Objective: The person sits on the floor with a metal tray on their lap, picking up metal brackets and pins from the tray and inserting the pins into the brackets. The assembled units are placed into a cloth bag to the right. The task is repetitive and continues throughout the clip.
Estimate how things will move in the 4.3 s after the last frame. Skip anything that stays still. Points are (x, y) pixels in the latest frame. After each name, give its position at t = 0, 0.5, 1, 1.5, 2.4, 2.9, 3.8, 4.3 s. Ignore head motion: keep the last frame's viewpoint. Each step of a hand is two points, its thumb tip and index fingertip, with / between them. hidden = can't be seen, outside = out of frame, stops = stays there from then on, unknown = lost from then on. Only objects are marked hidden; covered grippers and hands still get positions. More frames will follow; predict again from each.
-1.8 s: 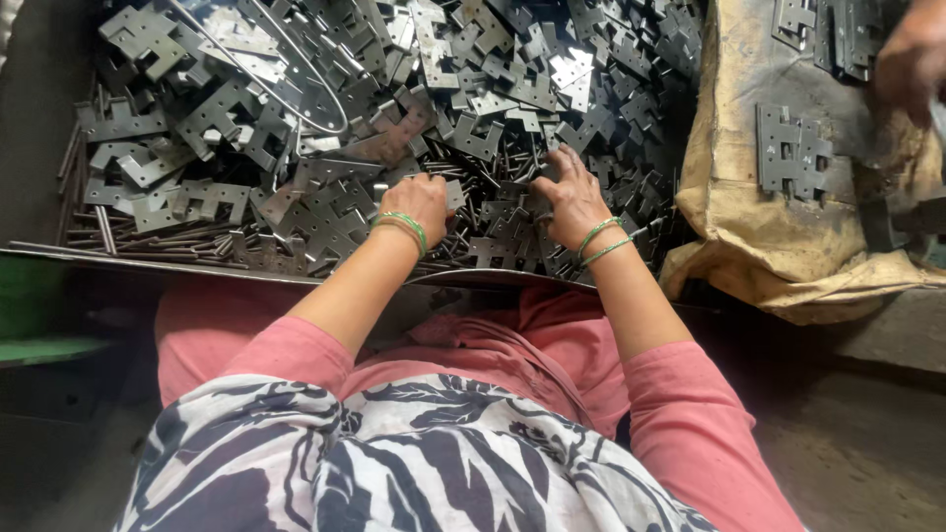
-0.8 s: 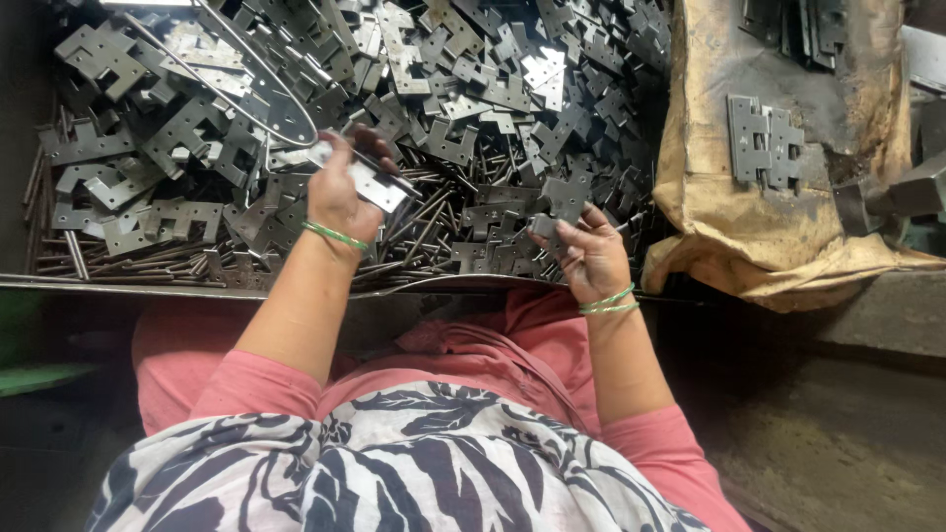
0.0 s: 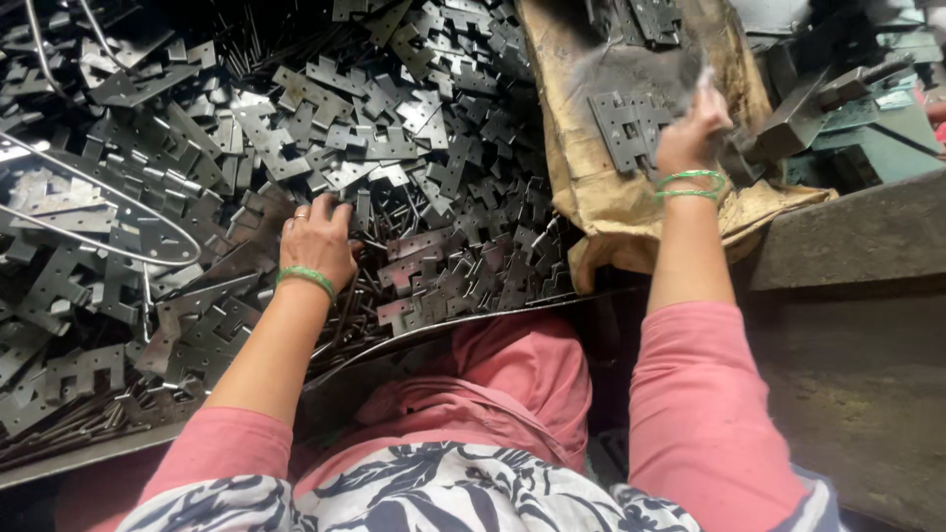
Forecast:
metal hinge bracket: (707, 89) (708, 123) stops
metal hinge bracket: hidden (367, 222) (206, 238) (323, 244) (348, 283) (673, 57) (657, 90) (657, 90)
metal hinge bracket: hidden hidden (427, 239) (482, 215) (386, 270) (676, 69) hidden hidden
metal hinge bracket: hidden hidden hidden hidden hidden hidden (344, 209) (354, 186)
metal hinge bracket: hidden hidden hidden hidden hidden hidden (455, 228) (509, 210)
left hand: (355, 245)/(347, 209) (352, 222)/(363, 220) (286, 250)/(269, 199) (318, 240)/(318, 237) (374, 275)/(369, 256) (234, 279)/(236, 268) (332, 223)/(339, 199) (354, 201)/(362, 197)
right hand: (688, 116)/(705, 70) (521, 181)/(519, 158) (439, 253)/(419, 240) (491, 184)/(488, 178) (403, 306)/(381, 260) (672, 112)/(681, 55) (467, 227)/(449, 220) (507, 201)/(489, 172)

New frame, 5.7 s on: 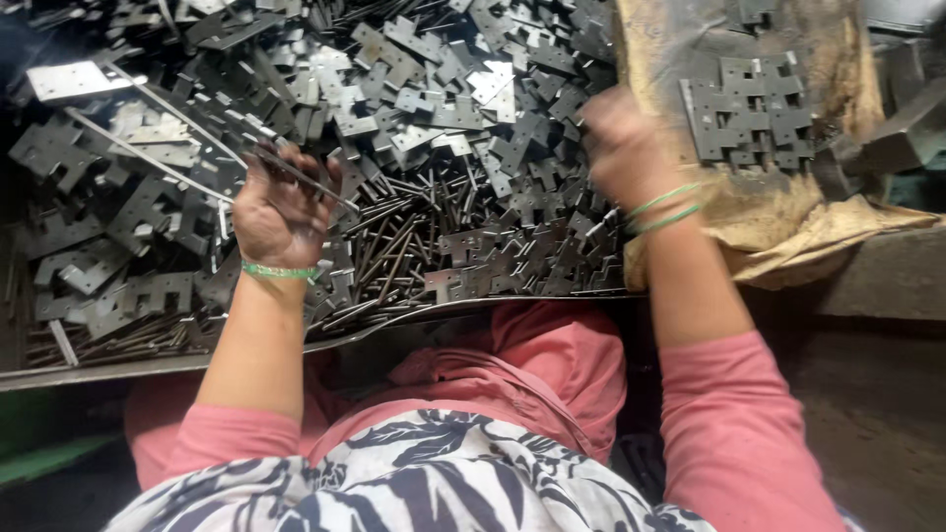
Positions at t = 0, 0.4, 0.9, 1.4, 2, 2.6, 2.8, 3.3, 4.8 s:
metal hinge bracket: (303, 174) (416, 237) (431, 236) (413, 288) (521, 158) (646, 64) (632, 72) (632, 72) hidden
metal hinge bracket: hidden (461, 238) (556, 201) (440, 277) (537, 184) (662, 70) (654, 80) (654, 80) hidden
left hand: (276, 156)/(281, 150) (400, 252)/(386, 239) (407, 247)/(409, 235) (398, 250)/(442, 250) (415, 293)/(402, 244) (353, 282)/(341, 246) (346, 274)/(334, 245) (323, 260)/(316, 235) unknown
right hand: (610, 137)/(600, 136) (471, 257)/(445, 236) (567, 185)/(563, 182) (473, 306)/(452, 298) (562, 208)/(561, 166) (627, 108)/(645, 72) (524, 193)/(521, 160) (480, 215)/(487, 189) (419, 210)/(424, 175)

